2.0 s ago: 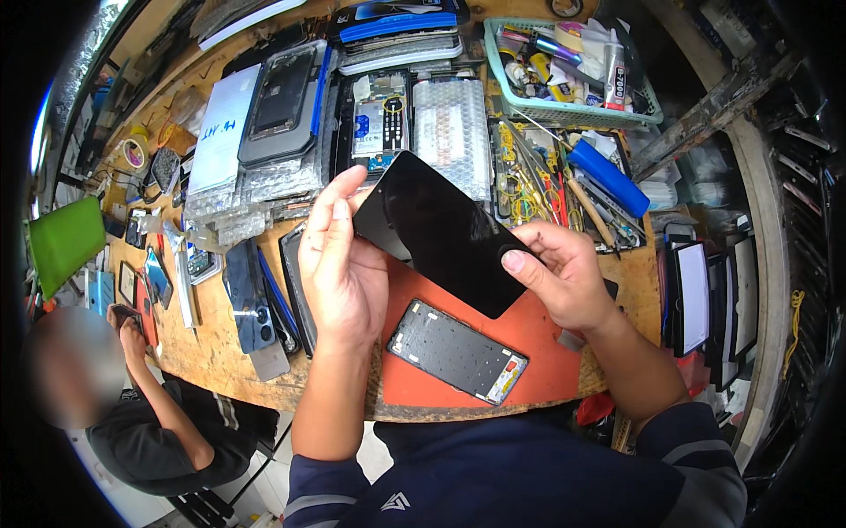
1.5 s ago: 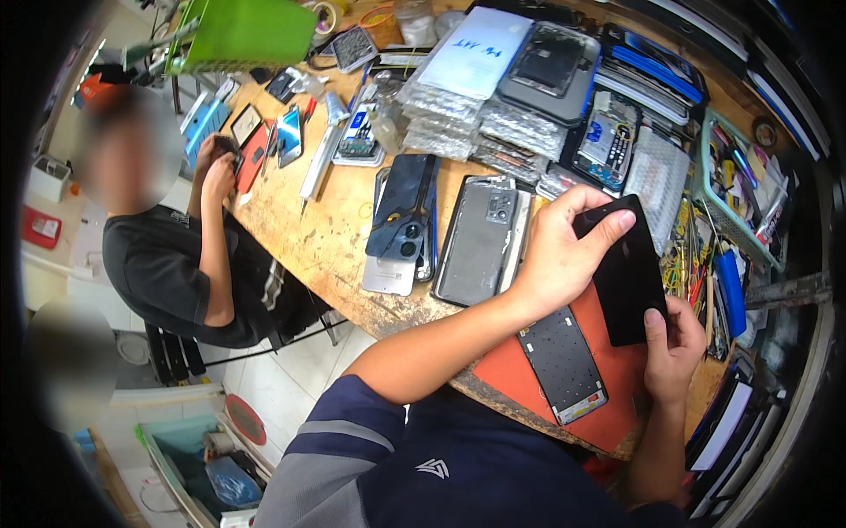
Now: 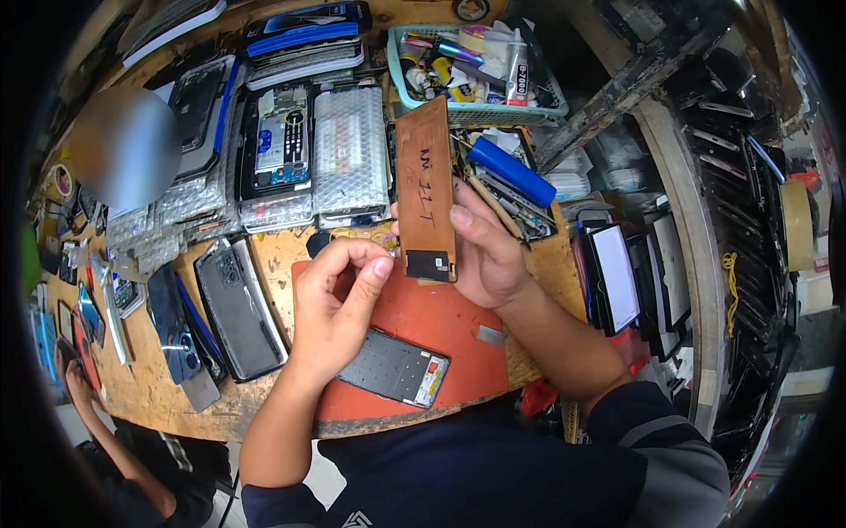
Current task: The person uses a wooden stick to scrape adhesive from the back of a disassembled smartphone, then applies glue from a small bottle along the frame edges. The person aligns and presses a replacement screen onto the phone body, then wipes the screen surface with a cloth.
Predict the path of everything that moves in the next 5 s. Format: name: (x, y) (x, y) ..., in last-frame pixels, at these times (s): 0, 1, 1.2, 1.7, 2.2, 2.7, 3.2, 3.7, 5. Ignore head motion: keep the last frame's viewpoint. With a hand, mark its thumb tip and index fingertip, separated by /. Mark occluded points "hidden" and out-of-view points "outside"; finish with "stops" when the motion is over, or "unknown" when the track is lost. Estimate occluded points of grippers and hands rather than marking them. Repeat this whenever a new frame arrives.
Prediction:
black replacement screen with copper backing: (426, 191) (425, 181) (423, 197) (438, 229) (435, 218) (457, 213) (460, 174) (460, 189) (361, 268)
dark smartphone body frame: (389, 367) (389, 367) (389, 367) (389, 367) (389, 367) (420, 366) (326, 246) (289, 282) (350, 271)
left hand: (387, 262)/(386, 262) (413, 278)/(411, 282) (417, 274)/(412, 277) (203, 294)/(212, 270) (297, 383)/(333, 278) (355, 398)/(244, 215) (211, 169)/(275, 117) (176, 245)/(245, 151) (264, 216)/(320, 199)
right hand: (452, 211)/(419, 178) (426, 231)/(422, 175) (428, 232)/(423, 174) (447, 204)/(414, 164) (465, 176)/(419, 153) (479, 177)/(428, 181) (480, 176)/(446, 147) (472, 179)/(441, 156) (398, 263)/(395, 254)

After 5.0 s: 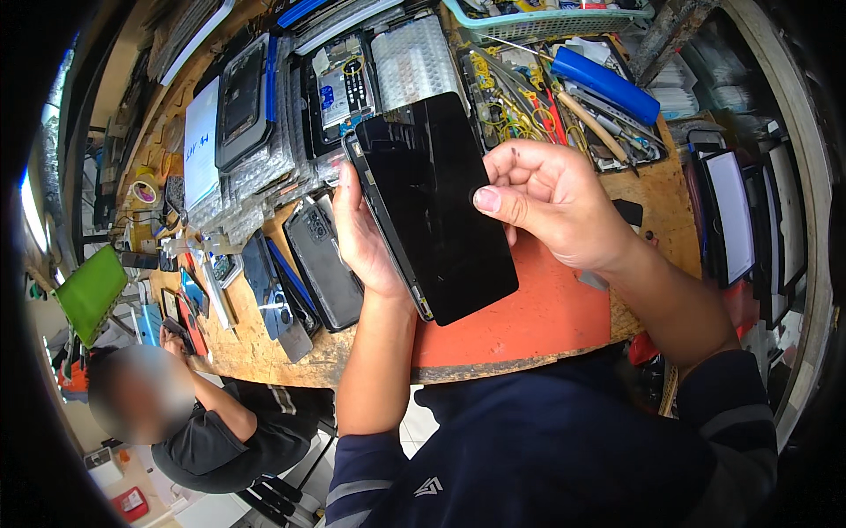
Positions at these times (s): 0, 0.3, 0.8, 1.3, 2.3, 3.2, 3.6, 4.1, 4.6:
dark smartphone body frame: (418, 214) (427, 213) (432, 213) (433, 212) (441, 209) stops
left hand: (330, 170)/(387, 141) (336, 172)/(398, 129) (351, 169)/(397, 120) (341, 166)/(405, 124) (351, 161)/(411, 134) (356, 179)/(396, 124) (354, 176)/(387, 117) (354, 177)/(393, 120) (358, 184)/(386, 121)
right hand: (478, 199)/(476, 189) (474, 200)/(473, 190) (472, 201)/(471, 195) (467, 201)/(467, 185) (461, 204)/(474, 168) (466, 215)/(479, 172) (468, 209)/(480, 164) (469, 208)/(481, 168) (473, 204)/(480, 167)

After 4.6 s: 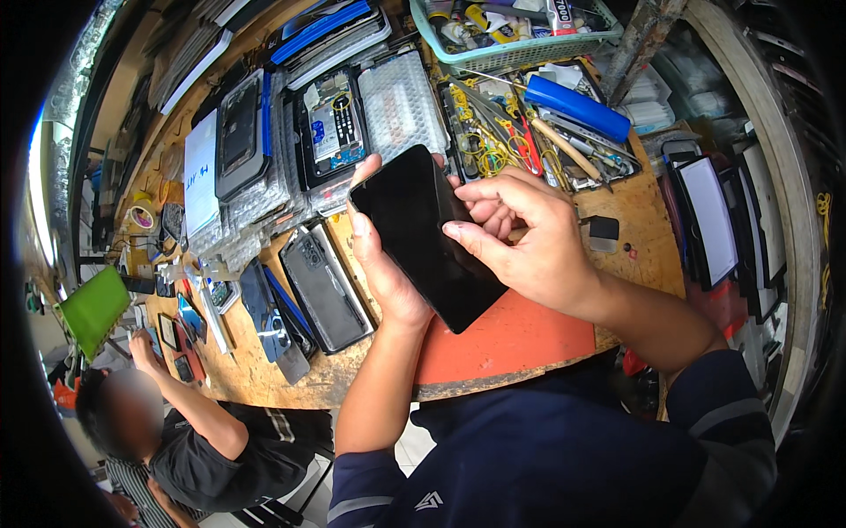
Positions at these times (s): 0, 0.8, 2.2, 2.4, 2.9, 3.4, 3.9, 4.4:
black replacement screen with copper backing: (428, 238) (426, 240) (363, 234) (362, 234) (370, 216) (371, 213) (374, 217) (368, 203)
dark smartphone body frame: (428, 240) (426, 242) (363, 235) (363, 235) (370, 217) (371, 214) (374, 218) (368, 203)
left hand: (349, 215)/(373, 155) (331, 214)/(364, 149) (276, 213)/(293, 153) (276, 215)/(289, 154) (325, 187)/(314, 134) (346, 186)/(303, 146) (347, 194)/(292, 169) (334, 194)/(318, 152)
right hand: (454, 229)/(460, 195) (456, 222)/(460, 211) (447, 272)/(428, 278) (446, 275)/(429, 279) (450, 258)/(440, 256) (444, 268)/(432, 240) (431, 288)/(433, 228) (452, 226)/(430, 216)

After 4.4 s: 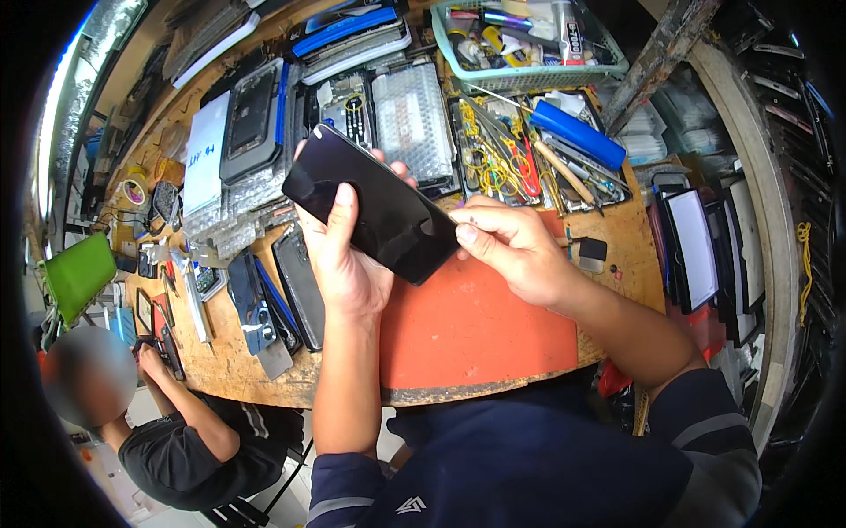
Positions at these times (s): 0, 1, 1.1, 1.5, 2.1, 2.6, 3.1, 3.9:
black replacement screen with copper backing: (374, 203) (463, 241) (464, 242) (462, 245) (484, 249) (491, 242) (414, 213) (367, 221)
dark smartphone body frame: (374, 203) (463, 241) (464, 242) (462, 245) (484, 249) (491, 242) (414, 215) (367, 222)
left hand: (344, 190)/(331, 147) (474, 248)/(441, 169) (469, 246)/(445, 174) (461, 239)/(445, 187) (495, 256)/(488, 188) (503, 259)/(476, 171) (313, 221)/(342, 144) (270, 206)/(297, 149)
right hand: (453, 234)/(431, 223) (498, 183)/(506, 212) (495, 185)/(505, 214) (489, 196)/(502, 216) (477, 213)/(486, 197) (458, 244)/(479, 173) (430, 282)/(460, 165) (448, 266)/(438, 230)

